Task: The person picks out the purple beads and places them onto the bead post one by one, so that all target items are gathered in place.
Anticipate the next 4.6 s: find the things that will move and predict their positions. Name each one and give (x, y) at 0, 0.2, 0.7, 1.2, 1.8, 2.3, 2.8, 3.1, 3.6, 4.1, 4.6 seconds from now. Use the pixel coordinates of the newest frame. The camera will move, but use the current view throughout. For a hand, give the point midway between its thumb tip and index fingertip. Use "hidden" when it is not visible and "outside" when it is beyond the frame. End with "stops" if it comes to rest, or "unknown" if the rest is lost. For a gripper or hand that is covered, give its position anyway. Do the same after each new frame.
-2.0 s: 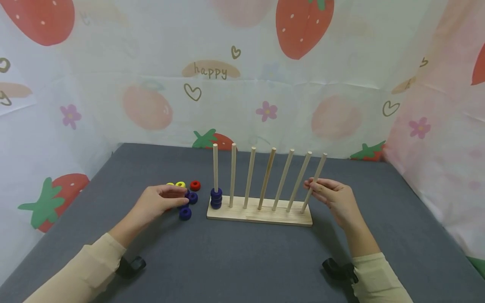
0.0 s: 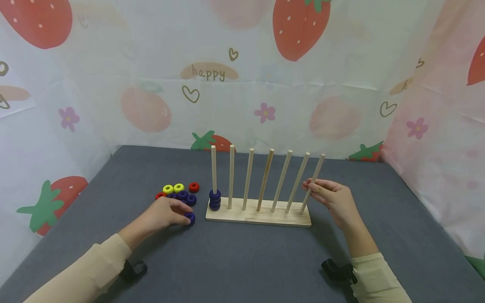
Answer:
purple bead: (189, 218) (189, 214) (186, 200) (184, 188) (187, 167) (189, 156) (193, 147) (197, 143) (206, 140) (211, 142) (215, 189)
left hand: (193, 214) (192, 209) (191, 196) (189, 183) (190, 165) (193, 156) (196, 146) (200, 141) (208, 140) (214, 143) (207, 148)

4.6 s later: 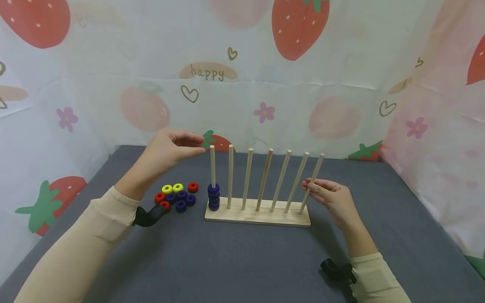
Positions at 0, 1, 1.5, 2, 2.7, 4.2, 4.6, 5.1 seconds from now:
purple bead: (180, 206) (180, 206) (180, 206) (180, 206) (181, 208) (182, 179) (188, 165) (192, 150)
left hand: (206, 148) (188, 186) (186, 192) (186, 196) (186, 204) (187, 176) (192, 164) (195, 149)

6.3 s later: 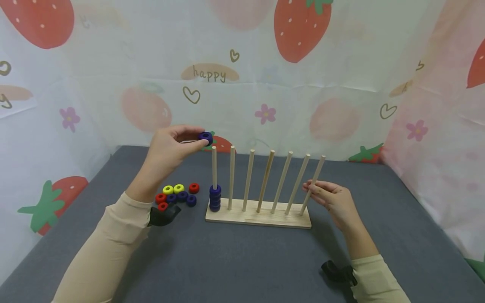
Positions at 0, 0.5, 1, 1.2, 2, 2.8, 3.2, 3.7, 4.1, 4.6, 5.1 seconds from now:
purple bead: (205, 139) (210, 140) (212, 142) (213, 142) (215, 185) stops
left hand: (208, 139) (213, 140) (214, 143) (214, 143) (204, 152) (199, 173) (197, 182) (196, 189) (198, 199) (198, 200) (194, 187)

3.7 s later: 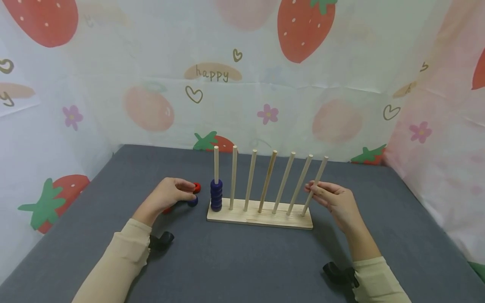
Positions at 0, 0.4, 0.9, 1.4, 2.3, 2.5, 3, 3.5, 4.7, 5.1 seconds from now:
purple bead: (192, 201) (194, 206) (194, 205) (191, 191) (190, 172) (191, 166) (193, 156) (195, 148) (208, 139) (211, 140)
left hand: (197, 189) (199, 198) (199, 200) (196, 186) (194, 169) (195, 165) (196, 155) (198, 147) (211, 138) (214, 139)

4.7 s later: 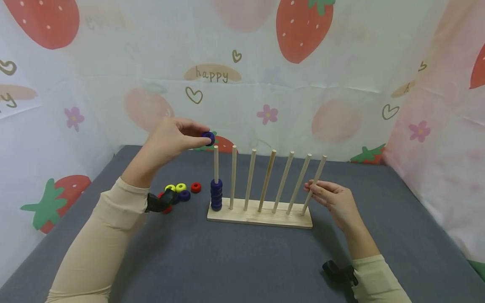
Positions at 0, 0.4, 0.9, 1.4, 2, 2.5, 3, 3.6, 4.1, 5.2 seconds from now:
purple bead: (208, 139) (211, 140) (214, 141) (215, 142) (216, 153) (216, 179) stops
left hand: (211, 139) (214, 139) (217, 140) (217, 143) (216, 144) (201, 152) (190, 164) (182, 174) (179, 181) (179, 196)

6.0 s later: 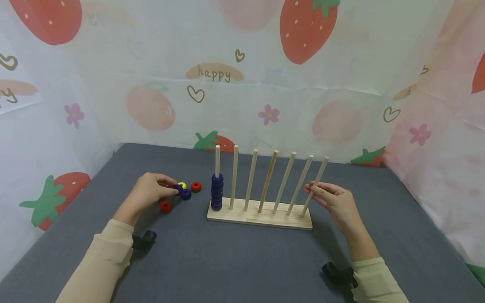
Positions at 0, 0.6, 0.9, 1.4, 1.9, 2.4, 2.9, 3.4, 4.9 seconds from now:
purple bead: (177, 189) (182, 173) (184, 166) (192, 154) (201, 142) (210, 140) (215, 140) (219, 143) (217, 172)
left hand: (181, 187) (185, 171) (188, 165) (195, 153) (204, 143) (211, 141) (216, 141) (220, 143) (192, 169)

